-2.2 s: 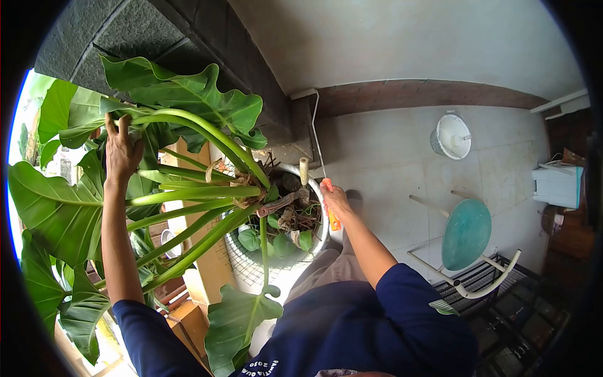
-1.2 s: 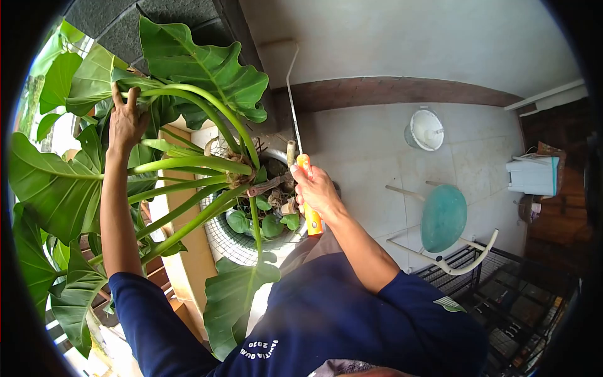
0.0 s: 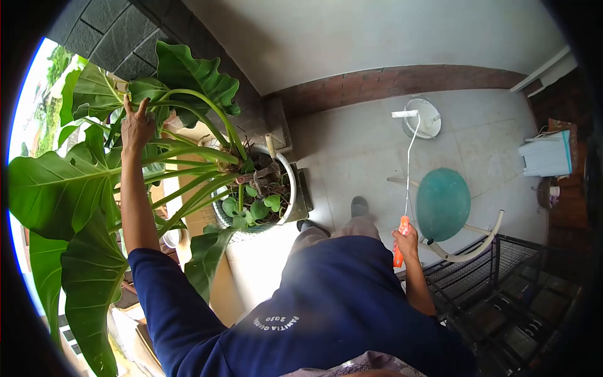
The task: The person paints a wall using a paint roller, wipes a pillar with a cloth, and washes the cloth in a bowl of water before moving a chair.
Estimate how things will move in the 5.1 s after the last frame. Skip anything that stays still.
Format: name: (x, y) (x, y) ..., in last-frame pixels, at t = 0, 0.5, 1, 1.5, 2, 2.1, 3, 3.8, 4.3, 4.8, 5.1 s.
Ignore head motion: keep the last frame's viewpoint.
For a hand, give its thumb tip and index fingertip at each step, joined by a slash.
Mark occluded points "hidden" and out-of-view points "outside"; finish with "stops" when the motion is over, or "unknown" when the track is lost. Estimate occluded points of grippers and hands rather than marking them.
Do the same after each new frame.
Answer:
paint roller with orange handle: (406, 209) (432, 201) (438, 204) (440, 181) (430, 134) (427, 131) (413, 143) stops
small grey-white cloth: hidden (190, 88) (288, 110) hidden hidden hidden hidden (342, 132) (370, 116) (369, 117) (350, 120)
left hand: (147, 117)/(146, 97) (191, 92)/(193, 76) (294, 117)/(291, 105) (330, 216)/(327, 213) (341, 202)/(333, 203) (342, 201)/(334, 202) (372, 143)/(368, 145) (336, 127)/(338, 136) (364, 114)/(363, 123) (362, 107)/(363, 113) (339, 112)/(342, 116)
right hand: (393, 232)/(398, 231) (426, 220)/(430, 219) (428, 220)/(433, 219) (436, 190)/(445, 185) (425, 135)/(431, 138) (423, 132)/(428, 135) (395, 150)/(396, 151) (349, 121)/(354, 123) (372, 106)/(372, 104) (370, 109)/(365, 109) (353, 112)/(348, 110)

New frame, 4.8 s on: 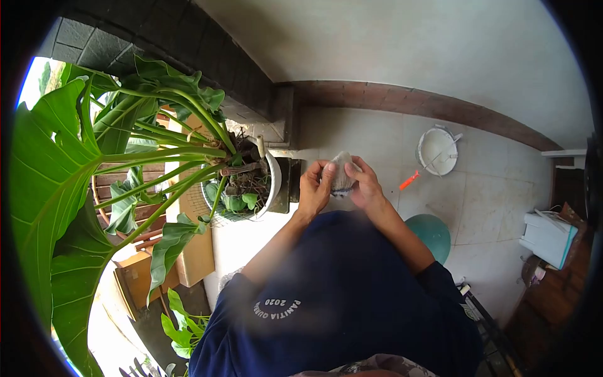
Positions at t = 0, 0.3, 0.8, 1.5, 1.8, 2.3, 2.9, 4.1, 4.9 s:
small grey-white cloth: (341, 173) (317, 172) (293, 176) (272, 82) (241, 56) (243, 51) (242, 48) (242, 52) (231, 48)
left hand: (333, 165)/(336, 168) (306, 162)/(311, 164) (252, 152)/(236, 132) (183, 54)/(132, 48) (176, 56)/(133, 55) stops
right hand: (347, 164)/(346, 158) (324, 164)/(324, 156) (302, 165)/(301, 159) (270, 84)/(276, 77) (241, 58)/(245, 51) (243, 55)/(244, 44) (244, 56)/(242, 41) (243, 58)/(242, 43) (230, 56)/(229, 44)

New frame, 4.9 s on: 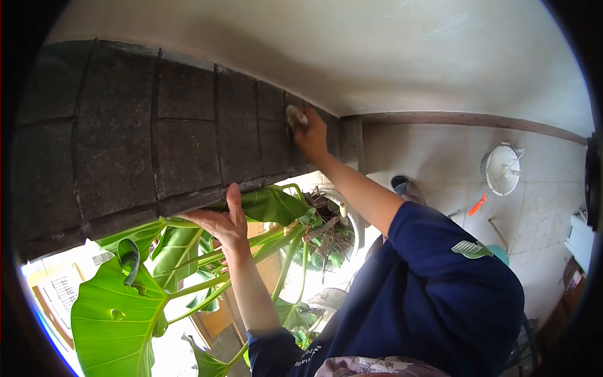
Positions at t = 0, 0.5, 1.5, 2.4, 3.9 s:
small grey-white cloth: (296, 116) (308, 114) (266, 99) (246, 91) (204, 89)
right hand: (297, 127)/(292, 111) (313, 126)/(307, 105) (275, 109)/(259, 86) (259, 104)/(242, 76) (222, 101)/(201, 74)

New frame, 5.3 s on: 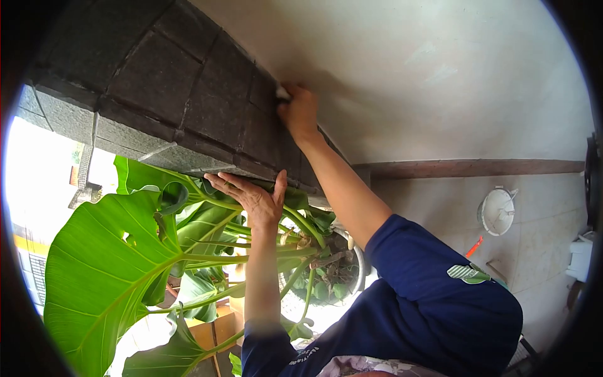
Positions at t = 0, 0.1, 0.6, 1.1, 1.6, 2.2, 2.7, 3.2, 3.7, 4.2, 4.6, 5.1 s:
small grey-white cloth: (283, 92) (283, 91) (259, 72) (271, 87) (286, 98) (293, 104) (289, 104) (288, 136) (308, 140) (307, 124) (305, 142) (301, 115)
right hand: (286, 103)/(281, 85) (286, 101)/(280, 82) (266, 83)/(260, 62) (277, 100)/(270, 77) (291, 106)/(286, 88) (299, 114)/(291, 90) (297, 117)/(289, 93) (298, 147)/(287, 121) (313, 153)/(306, 130) (309, 135)/(307, 115) (308, 146)/(301, 128) (299, 129)/(300, 110)

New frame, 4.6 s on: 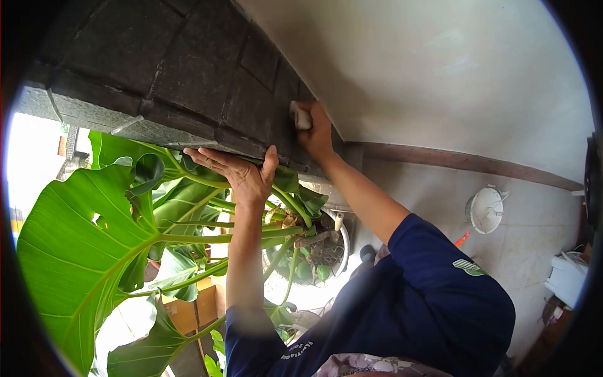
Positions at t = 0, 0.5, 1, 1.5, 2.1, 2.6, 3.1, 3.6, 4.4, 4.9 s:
small grey-white cloth: (301, 116) (298, 85) (379, 217) (399, 282) (357, 321) (341, 309) (307, 138) (287, 119) (287, 149) (284, 137)
left hand: (277, 150)/(199, 151) (276, 148)/(197, 149) (273, 150)/(197, 147) (392, 300)/(385, 285) (348, 324)/(351, 323) (346, 321)/(344, 312) (205, 265)/(168, 269) (188, 272)/(168, 266) (189, 268)/(167, 262) (190, 268)/(170, 261)
right hand: (304, 120)/(297, 99) (295, 100)/(298, 80) (387, 201)/(379, 195) (398, 278)/(395, 270) (359, 322)/(357, 315) (346, 306)/(340, 304) (313, 145)/(320, 135) (296, 124)/(294, 113) (305, 155)/(293, 141) (298, 145)/(289, 128)

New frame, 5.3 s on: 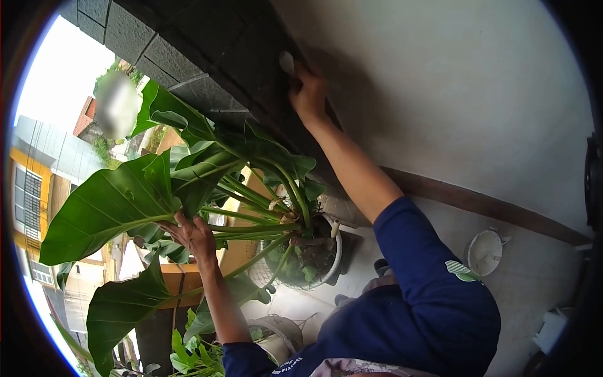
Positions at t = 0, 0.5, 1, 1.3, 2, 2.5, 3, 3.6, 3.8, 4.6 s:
small grey-white cloth: (286, 63) (278, 93) (234, 78) outside outside (250, 34) outside (283, 39) (214, 68) (242, 42)
right hand: (296, 79)/(294, 62) (292, 103)/(283, 86) (251, 84)/(241, 70) outside (256, 5)/outside (261, 49)/(255, 33) (211, 6)/outside (287, 52)/(279, 38) (237, 62)/(219, 57) (259, 44)/(234, 35)

